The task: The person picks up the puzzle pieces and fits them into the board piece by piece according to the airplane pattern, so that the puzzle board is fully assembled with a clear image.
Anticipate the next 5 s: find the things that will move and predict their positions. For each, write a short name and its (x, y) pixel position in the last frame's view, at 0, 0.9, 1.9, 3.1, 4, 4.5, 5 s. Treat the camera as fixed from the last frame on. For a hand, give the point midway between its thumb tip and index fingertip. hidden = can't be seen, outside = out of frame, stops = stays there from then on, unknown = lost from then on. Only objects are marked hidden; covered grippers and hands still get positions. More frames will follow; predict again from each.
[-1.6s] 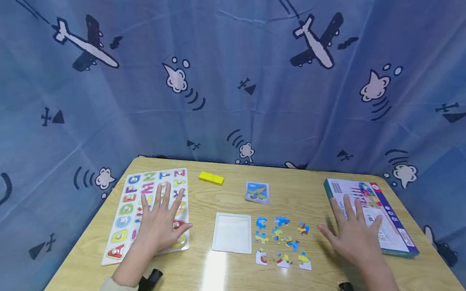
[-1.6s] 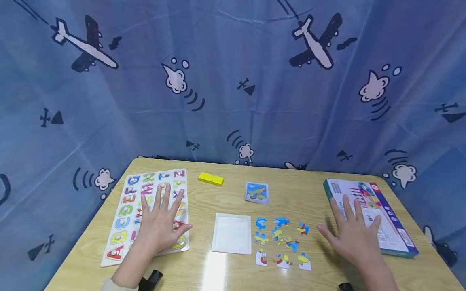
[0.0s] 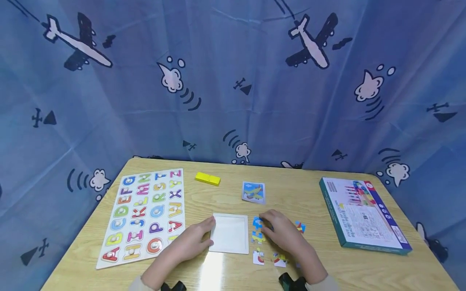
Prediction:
blue corner puzzle piece: (258, 222) (258, 221) (224, 220) stops
right hand: (267, 222) (267, 219) (233, 217) (228, 218) (246, 213) (281, 213) (289, 217)

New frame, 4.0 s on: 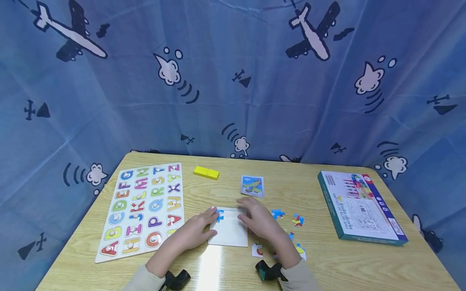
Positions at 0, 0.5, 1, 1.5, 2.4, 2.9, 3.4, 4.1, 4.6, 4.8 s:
blue edge puzzle piece: (277, 213) (277, 213) (276, 214) (276, 214) (255, 213) (233, 213) stops
right hand: (245, 207) (280, 206) (288, 211) (285, 214) (264, 213) (242, 212) (235, 213) stops

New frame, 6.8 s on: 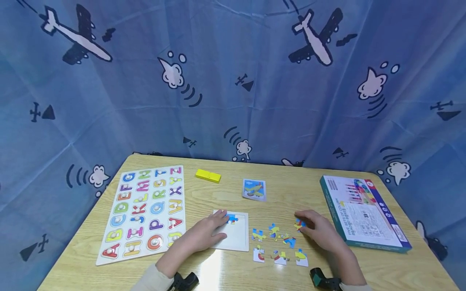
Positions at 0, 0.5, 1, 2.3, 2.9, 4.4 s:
blue, red and yellow corner puzzle piece: (301, 224) (300, 225) (300, 223) (263, 220) (240, 220) (240, 219)
right hand: (305, 219) (305, 222) (305, 222) (269, 218) (247, 217) (244, 219)

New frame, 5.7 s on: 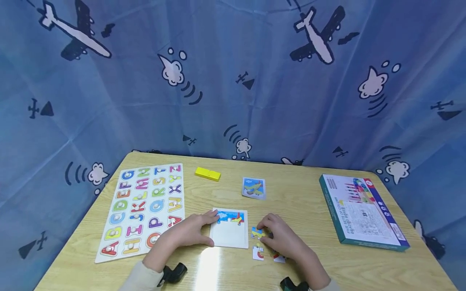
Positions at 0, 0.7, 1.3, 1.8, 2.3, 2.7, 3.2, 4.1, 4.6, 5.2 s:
yellow and blue edge puzzle piece: (258, 233) (247, 226) (224, 227) (220, 225) (219, 225) (218, 225) (217, 225) (222, 224) stops
right hand: (266, 234) (255, 225) (233, 225) (228, 225) (229, 223) (228, 223) (228, 224) (233, 223) (273, 223) (280, 229)

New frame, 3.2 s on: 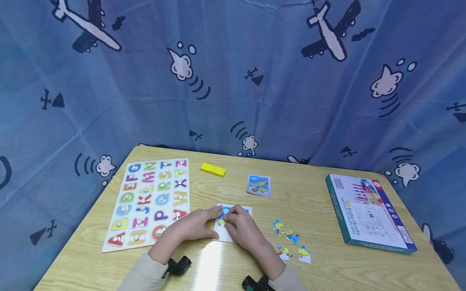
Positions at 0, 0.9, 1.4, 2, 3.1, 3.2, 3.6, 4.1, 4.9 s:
yellow and blue center puzzle piece: (278, 227) (278, 227) (278, 227) (279, 228) (277, 231) (277, 231) (275, 229) (259, 226) (236, 224)
right hand: (232, 220) (238, 220) (277, 221) (284, 227) (283, 229) (283, 228) (281, 227) (265, 223) (243, 221)

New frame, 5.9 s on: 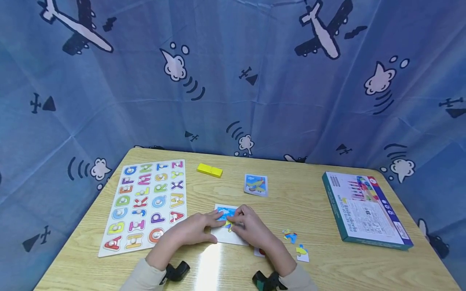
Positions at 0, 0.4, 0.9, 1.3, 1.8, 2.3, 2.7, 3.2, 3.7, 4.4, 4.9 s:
right hand: (237, 222) (236, 221) (236, 221) (237, 220) (238, 220) (238, 221) (238, 221) (241, 219) (248, 217) (290, 226) (294, 234)

